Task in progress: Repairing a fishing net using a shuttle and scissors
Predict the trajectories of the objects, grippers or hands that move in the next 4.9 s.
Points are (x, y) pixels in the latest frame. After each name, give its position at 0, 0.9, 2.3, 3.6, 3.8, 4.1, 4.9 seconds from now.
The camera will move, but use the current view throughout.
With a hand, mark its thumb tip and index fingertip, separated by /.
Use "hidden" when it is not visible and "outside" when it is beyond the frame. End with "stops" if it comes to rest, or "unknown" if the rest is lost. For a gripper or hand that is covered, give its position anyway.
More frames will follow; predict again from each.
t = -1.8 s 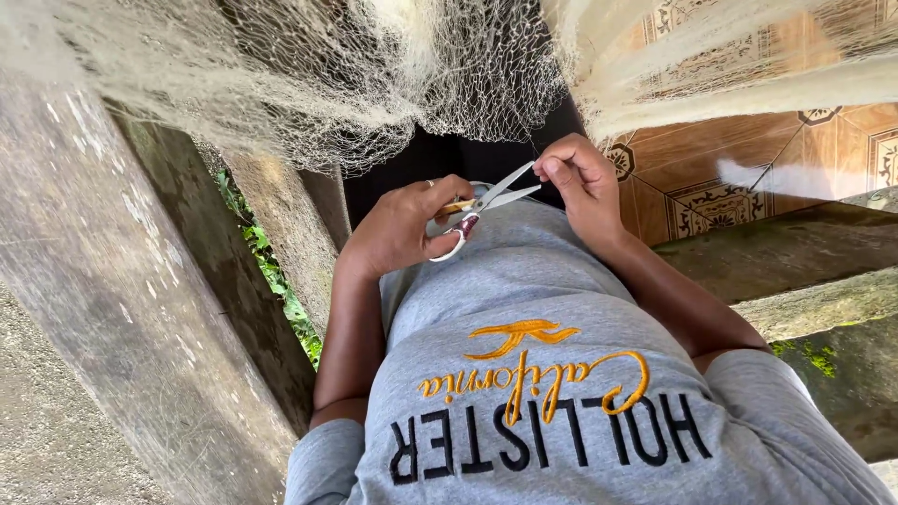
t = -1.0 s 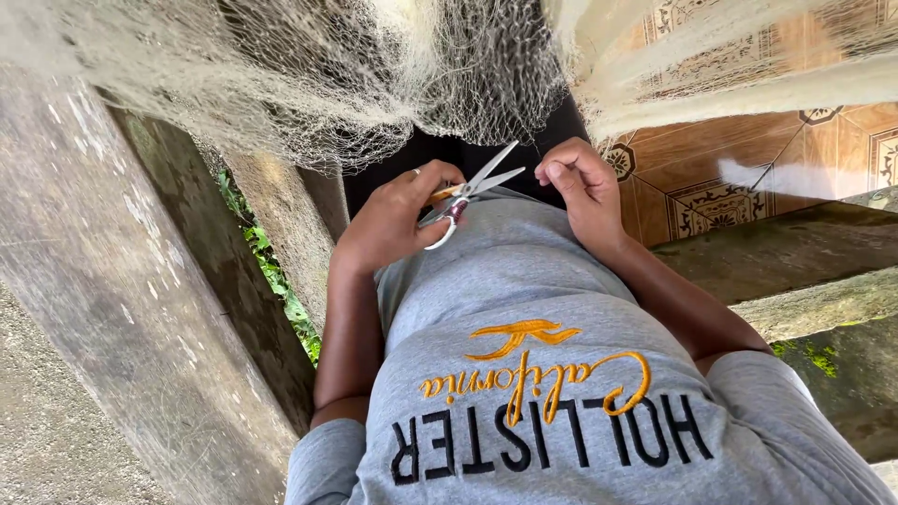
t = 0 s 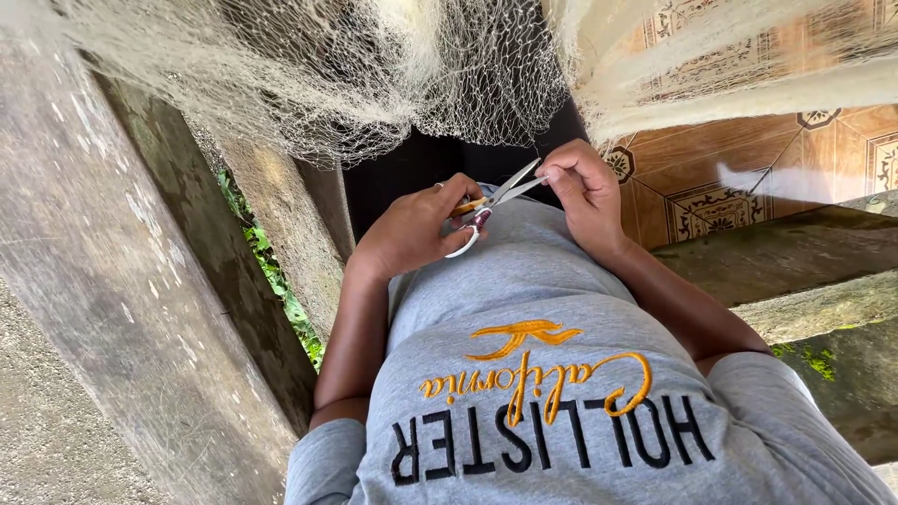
scissors with white and maroon handles: (487, 206) (490, 192) (495, 189) stops
left hand: (474, 237)/(481, 197) (476, 218)/(483, 177) (473, 213)/(488, 181) (483, 225)/(496, 191) (481, 221)/(492, 190) (478, 217)/(493, 189) (473, 220)/(485, 197)
right hand: (548, 166)/(539, 175) (549, 170)/(539, 178) (538, 186)/(534, 197) stops

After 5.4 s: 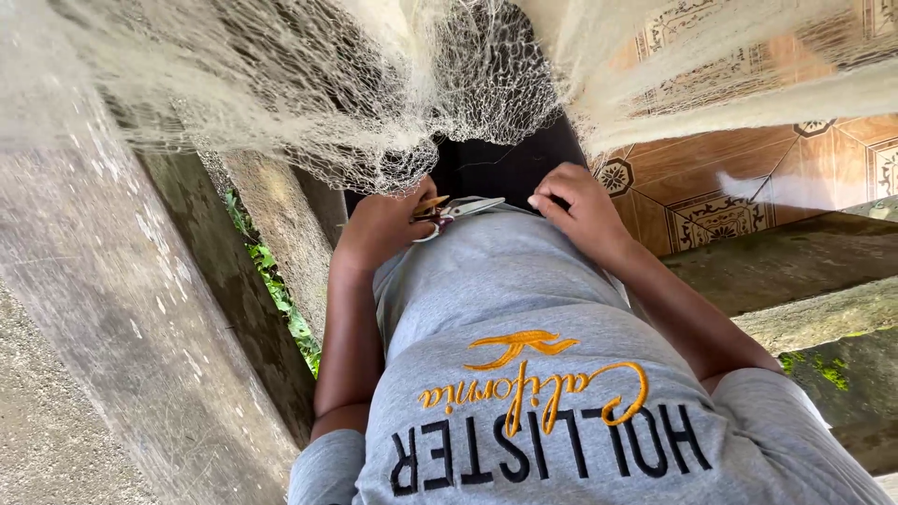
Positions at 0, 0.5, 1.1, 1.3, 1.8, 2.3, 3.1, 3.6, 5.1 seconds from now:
orange netting shuttle: (425, 206) (420, 214) (451, 149) (455, 130) (454, 115) (418, 120) (358, 129) (363, 128) hidden
white fishing net: (435, 84) (430, 73) (439, 50) (444, 25) (448, 34) (432, 39) (414, 59) (414, 56) (414, 82)
left hand: (433, 234)/(432, 199) (426, 237)/(421, 206) (486, 145)/(464, 144) (490, 118)/(466, 133) (494, 101)/(472, 116) (431, 104)/(417, 77) (378, 116)/(377, 123) (379, 99)/(383, 115) (412, 215)/(374, 242)
right hand: (534, 196)/(537, 199) (550, 163)/(561, 132) (528, 129)/(530, 99) (525, 121)/(527, 102) (515, 99)/(521, 85) (590, 42)/(600, 47) (559, 82)/(578, 76) (551, 59)/(553, 65) (558, 119)/(573, 108)

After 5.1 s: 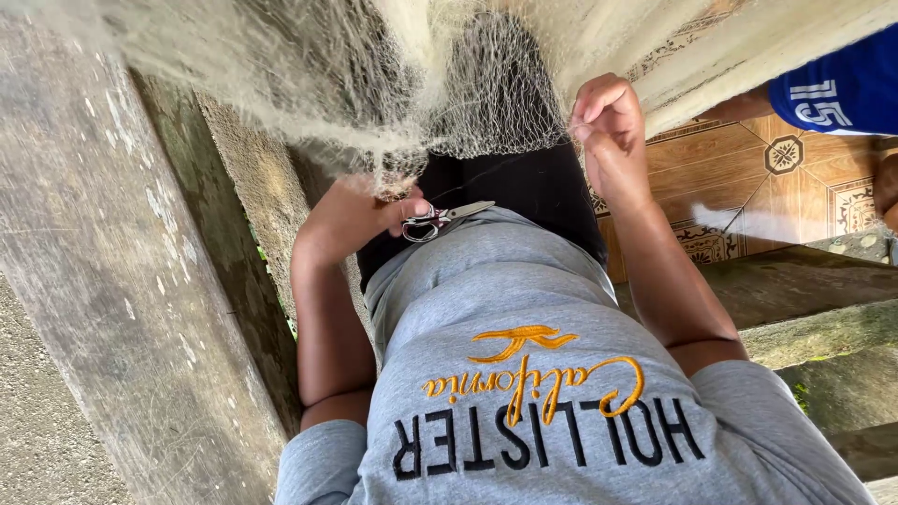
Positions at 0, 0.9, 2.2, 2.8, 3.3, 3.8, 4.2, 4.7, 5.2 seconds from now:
orange netting shuttle: hidden (403, 204) (394, 107) (209, 112) (347, 125) (335, 134) (332, 117) (328, 96) (346, 142)
white fishing net: (442, 77) (471, 86) (466, 74) (420, 66) (429, 81) (442, 80) (444, 73) (440, 61) (449, 68)
left hand: (427, 208)/(385, 233) (438, 212)/(453, 226) (420, 94)/(425, 133) (231, 102)/(247, 127) (376, 119)/(360, 155) (364, 122)/(357, 155) (363, 106)/(361, 151) (356, 83)/(360, 128) (388, 132)/(371, 120)
right hand: (575, 125)/(591, 115) (663, 87)/(668, 89) (596, 89)/(594, 72) (510, 61)/(509, 65) (533, 65)/(544, 71) (557, 87)/(561, 83) (573, 69)/(585, 61) (581, 57)/(568, 82) (573, 68)/(556, 66)

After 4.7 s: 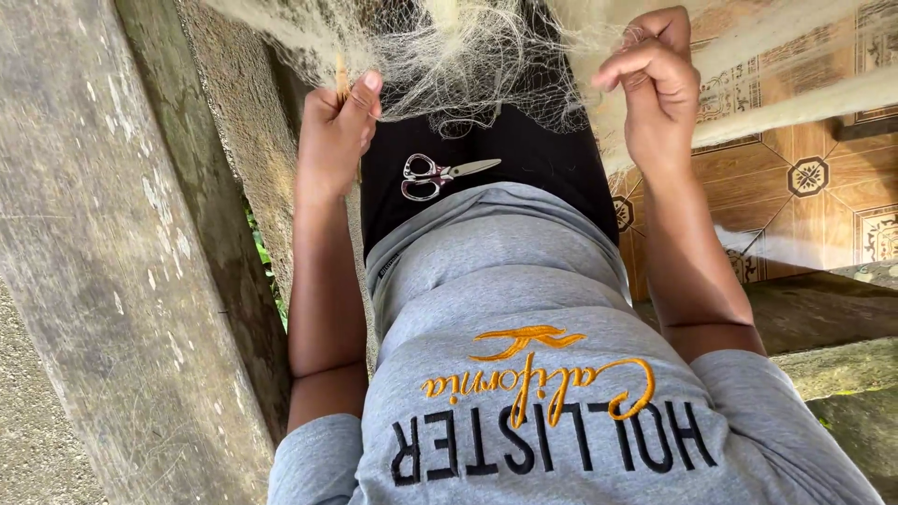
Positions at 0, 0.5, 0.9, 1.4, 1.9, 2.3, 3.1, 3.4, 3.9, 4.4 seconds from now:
orange netting shuttle: (342, 87) (359, 136) (417, 247) (449, 291) (526, 245) (494, 240) (491, 183) (524, 183) (490, 185) (496, 177)
white fishing net: (463, 53) (472, 61) (494, 72) (496, 76) (504, 83) (513, 85) (500, 82) stops
left hand: (373, 75)/(375, 122) (404, 127)/(387, 115) (455, 257)/(436, 249) (511, 302)/(511, 298) (570, 248)/(584, 219) (543, 243)/(539, 244) (524, 173)/(529, 179) (554, 171)/(575, 156) (550, 164)/(558, 141) (573, 166)/(571, 117)
right hand: (614, 52)/(599, 79) (607, 63)/(586, 62) (667, 77)/(664, 75) (651, 90)/(637, 80) (650, 115)/(645, 121) (650, 123)/(639, 103) (634, 116)/(628, 68) (649, 113)/(645, 63) (657, 106)/(648, 58) (652, 104)/(643, 51)

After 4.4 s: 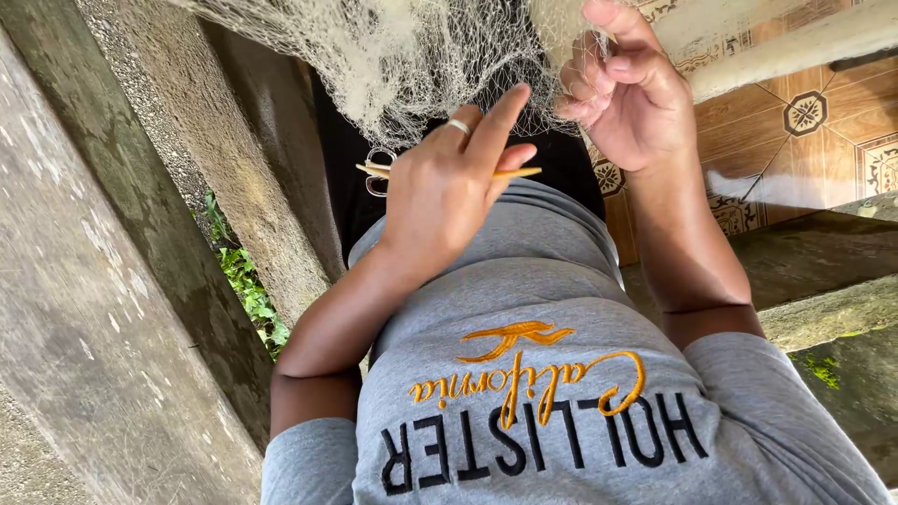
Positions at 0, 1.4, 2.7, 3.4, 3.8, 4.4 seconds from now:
orange netting shuttle: (449, 173) (402, 319) (507, 118) (503, 115) stops
white fishing net: (442, 59) (442, 56) (428, 43) (423, 41) stops
left hand: (530, 150)/(520, 98) (488, 326)/(488, 248) (498, 131)/(492, 118) (494, 128)/(488, 117) stops
right hand: (611, 70)/(594, 11) (586, 60)/(559, 10) (570, 91)/(540, 42) (569, 94)/(542, 43) (568, 93)/(542, 41) (562, 88)/(538, 41)

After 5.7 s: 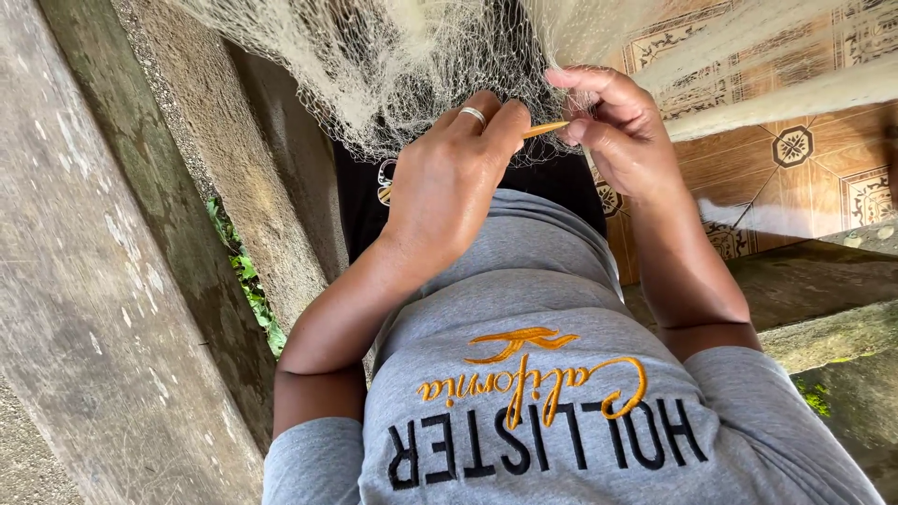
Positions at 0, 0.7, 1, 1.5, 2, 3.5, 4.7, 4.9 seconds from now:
orange netting shuttle: (528, 133) (551, 134) (563, 137) (552, 186) (456, 230) (486, 187) (460, 172) (451, 175)
white fishing net: (442, 59) (447, 52) (447, 52) (447, 62) (445, 81) (448, 80) (447, 88) (448, 87)
left hand: (517, 137)/(509, 133) (542, 145)/(544, 122) (563, 146)/(568, 115) (533, 211)/(562, 201) (475, 251)/(488, 203) (524, 196)/(518, 149) (483, 162)/(470, 160) (470, 169)/(455, 166)
right hand: (568, 128)/(556, 76) (554, 137)/(541, 88) (545, 144)/(544, 91) (553, 130)/(541, 78) (563, 125)/(562, 71) (579, 120)/(586, 68) (576, 130)/(591, 130) (566, 124)/(571, 134)

